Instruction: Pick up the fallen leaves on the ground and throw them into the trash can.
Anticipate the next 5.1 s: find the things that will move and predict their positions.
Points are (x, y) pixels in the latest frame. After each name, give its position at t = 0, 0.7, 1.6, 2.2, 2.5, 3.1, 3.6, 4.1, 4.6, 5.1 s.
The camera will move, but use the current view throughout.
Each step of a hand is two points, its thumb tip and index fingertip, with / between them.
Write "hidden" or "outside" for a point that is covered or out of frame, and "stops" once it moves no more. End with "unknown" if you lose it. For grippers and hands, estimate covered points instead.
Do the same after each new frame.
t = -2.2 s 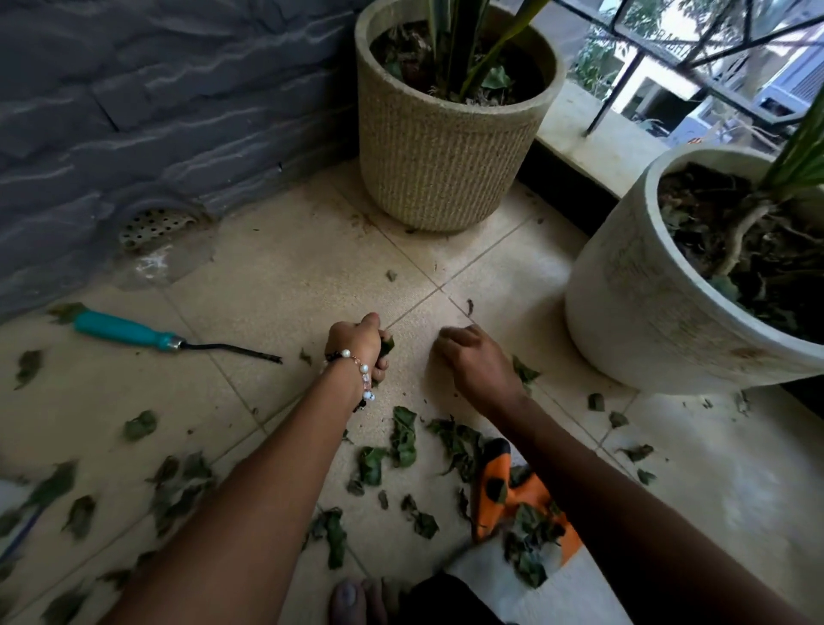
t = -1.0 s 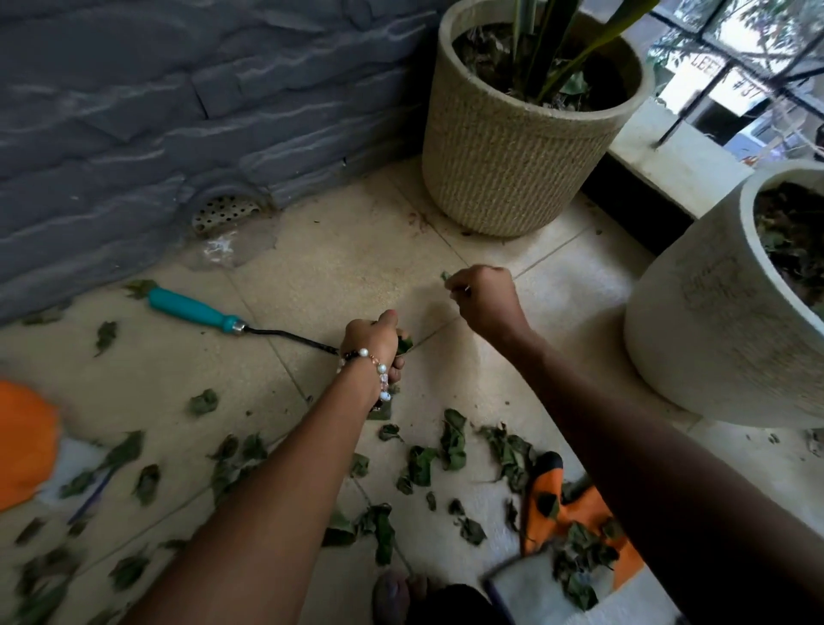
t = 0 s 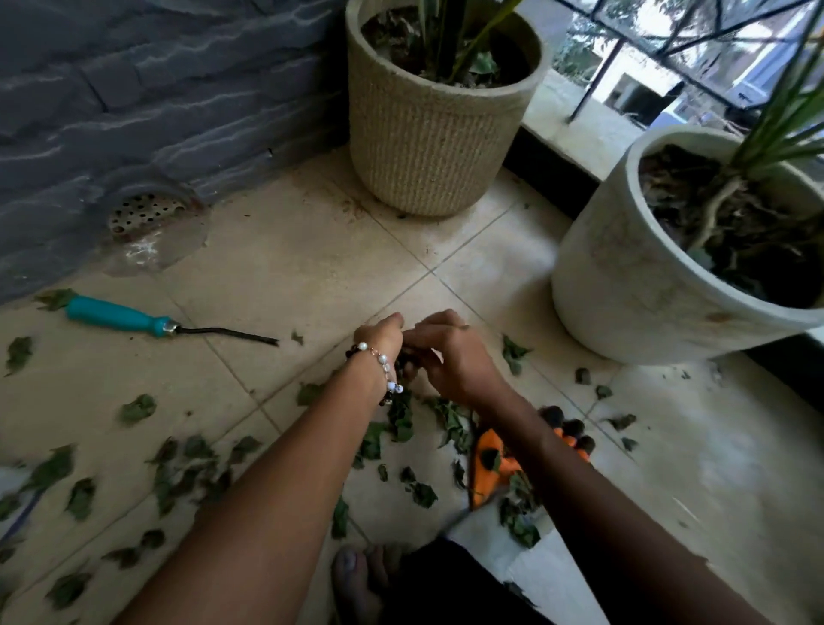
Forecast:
handful of dry green leaves: (404, 357) (447, 367) (426, 356) (451, 369) (451, 371) (507, 386) (514, 389) (523, 394) (508, 381) (499, 375)
left hand: (405, 316)/(407, 330) (456, 328)/(464, 353) (430, 332)/(429, 337) (449, 337)/(455, 355) (450, 340)/(456, 359) (510, 354)/(512, 369) (521, 351)/(524, 370) (527, 355)/(530, 376) (516, 343)/(512, 356) (492, 347)/(493, 362)
right hand: (420, 353)/(392, 346) (512, 362)/(503, 352) (476, 370)/(472, 369) (491, 381)/(475, 362) (489, 383)/(481, 381) (567, 366)/(554, 357) (627, 409)/(604, 386) (620, 440)/(612, 432) (529, 390)/(521, 388) (515, 368)/(520, 362)

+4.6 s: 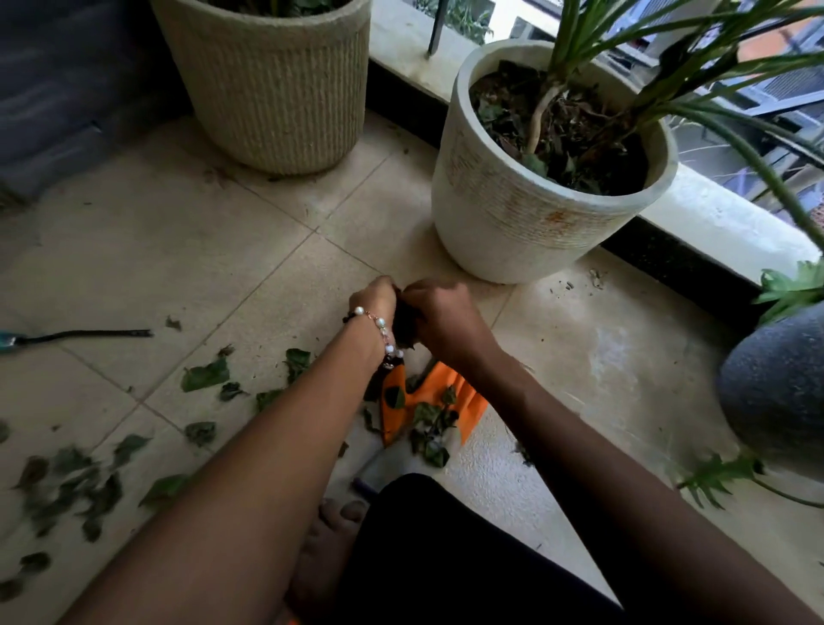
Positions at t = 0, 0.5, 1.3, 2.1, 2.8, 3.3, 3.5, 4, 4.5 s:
handful of dry green leaves: (403, 322) (390, 317) (284, 326) (104, 365) (186, 362) (240, 342) (234, 345) (246, 352) (278, 339)
left hand: (399, 283)/(405, 298) (377, 291)/(381, 306) (279, 292)/(284, 307) (88, 349)/(87, 345) (179, 334)/(179, 343) (226, 300)/(243, 319) (222, 318)/(234, 325) (236, 318)/(247, 329) (265, 297)/(287, 307)
right hand: (411, 323)/(406, 323) (394, 304)/(397, 298) (305, 308)/(303, 298) (184, 369)/(161, 338) (251, 326)/(235, 315) (247, 329)/(208, 318) (271, 361)/(252, 314) (298, 341)/(283, 332) (272, 317)/(262, 302)

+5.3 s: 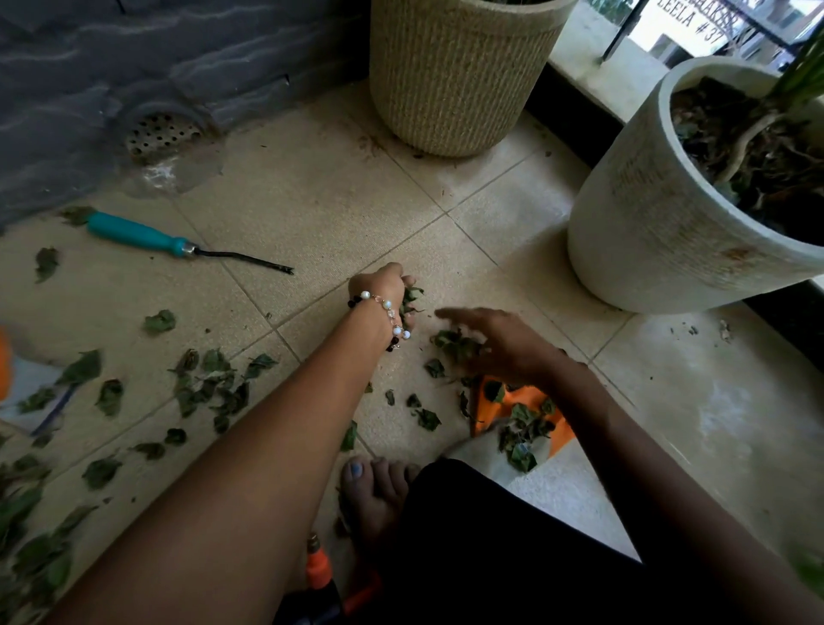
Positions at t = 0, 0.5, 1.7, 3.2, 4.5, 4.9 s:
handful of dry green leaves: (409, 300) (408, 309) (411, 267) hidden hidden hidden
left hand: (402, 275)/(412, 286) (398, 280)/(416, 291) (385, 244)/(398, 255) unknown
right hand: (463, 359)/(440, 311) (452, 337)/(430, 324) (429, 244)/(411, 238) unknown

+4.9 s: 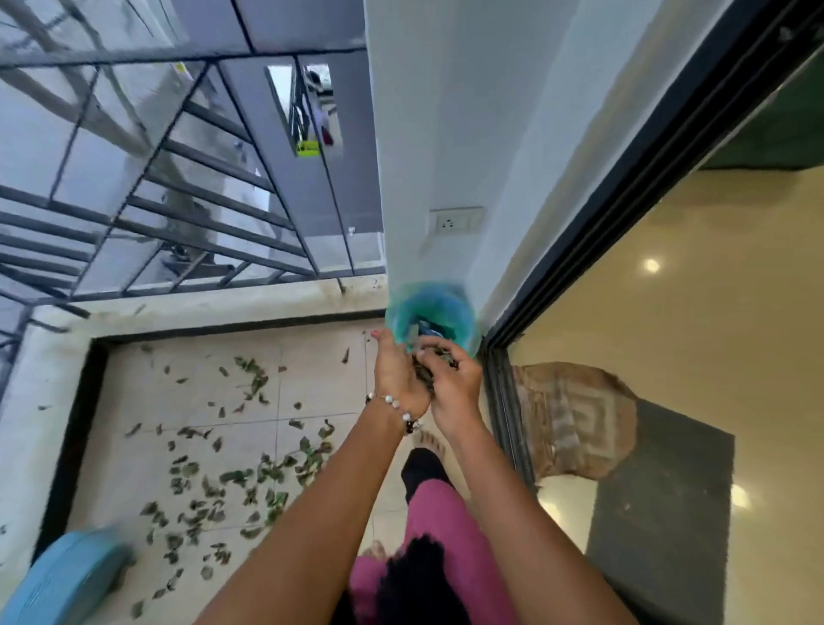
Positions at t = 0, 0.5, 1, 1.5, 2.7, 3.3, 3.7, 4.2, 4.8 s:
handful of dry green leaves: (426, 365) (430, 320) (429, 321) hidden hidden hidden hidden hidden hidden
left hand: (375, 321)/(426, 329) (410, 305)/(433, 312) (405, 314)/(410, 327) (344, 325)/(352, 333) outside unknown
right hand: (418, 359)/(419, 348) (428, 312)/(432, 306) (445, 321)/(443, 333) (394, 314)/(387, 317) outside unknown

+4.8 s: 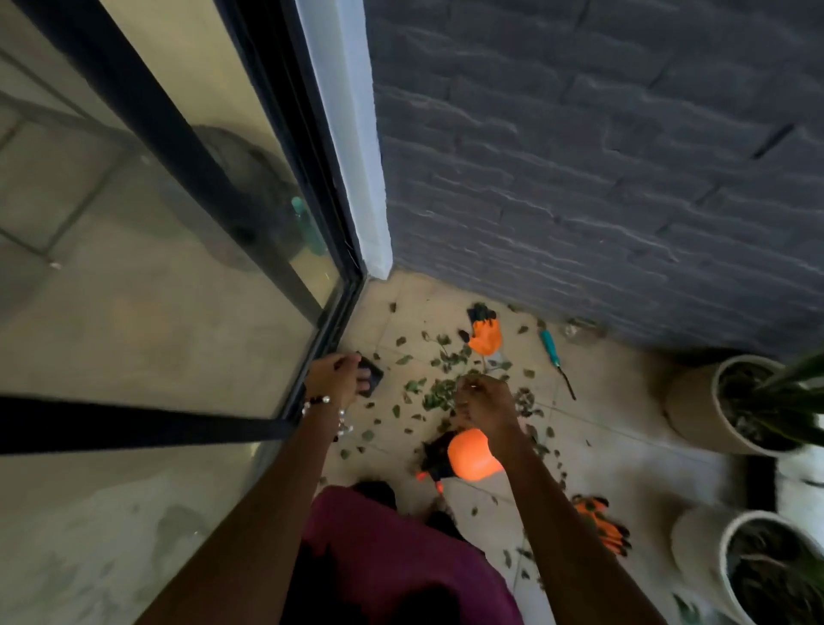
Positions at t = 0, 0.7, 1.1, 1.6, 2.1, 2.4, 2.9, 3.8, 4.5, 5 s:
small bunch of dry green leaves: hidden hidden (400, 331) (380, 332) (358, 334) (330, 345) (323, 363) (360, 334) (372, 348) (402, 342)
left hand: (355, 356)/(361, 362) (359, 319)/(363, 320) (360, 327)/(365, 327) (340, 328)/(345, 327) (331, 324)/(344, 331) (325, 330)/(335, 331) (319, 353)/(327, 356) (358, 324)/(365, 329) (370, 336)/(377, 343) (398, 333)/(405, 335)
right hand: (462, 395)/(453, 391) (394, 318)/(389, 301) (399, 334)/(396, 328) (375, 358)/(371, 357) (355, 334)/(352, 329) (328, 341)/(324, 339) (346, 351)/(342, 352) (390, 358)/(390, 359) (405, 362)/(401, 361) (400, 338)/(397, 334)

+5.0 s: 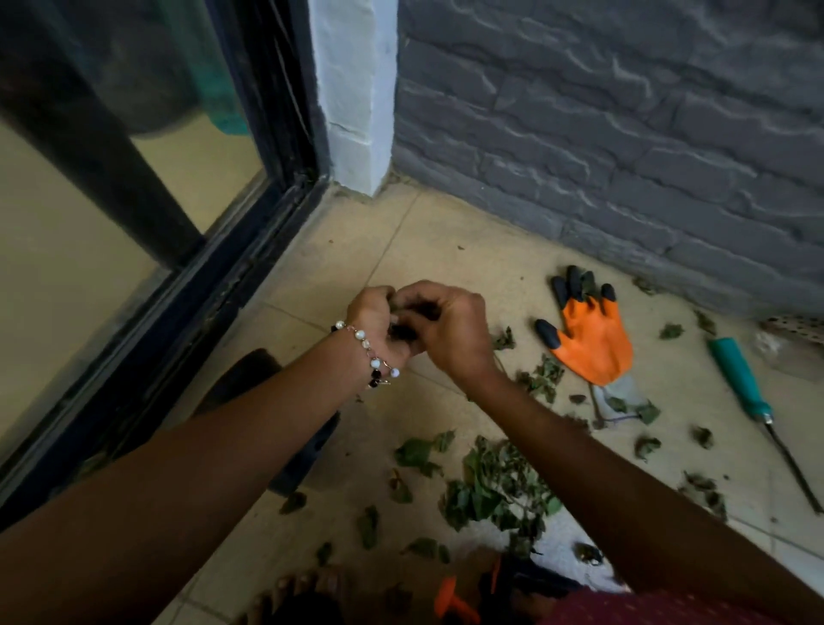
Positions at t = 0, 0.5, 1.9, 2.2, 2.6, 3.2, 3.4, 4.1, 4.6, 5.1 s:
small bunch of dry green leaves: (404, 327) (391, 324) (406, 335) (390, 336) (400, 342) (409, 349) (411, 352) (419, 363) (436, 366) (449, 360)
thin green stem: (487, 348) (487, 348) (487, 348) (487, 348) (487, 348) (473, 345) (474, 356) (426, 374) (442, 349) (456, 350)
left hand: (396, 303)/(415, 307) (392, 304)/(403, 308) (403, 299)/(425, 313) (396, 307)/(397, 317) (406, 312)/(413, 328) (422, 309)/(420, 326) (422, 309)/(422, 328) (433, 300)/(437, 338) (443, 292)/(452, 348) (456, 301)/(474, 340)
right hand: (401, 315)/(395, 302) (479, 318)/(482, 296) (399, 332)/(404, 327) (447, 310)/(453, 298) (459, 305)/(460, 310) (480, 367)/(491, 357) (480, 361)/(483, 360) (470, 359)/(483, 351) (487, 362)/(489, 353) (482, 332)/(466, 324)

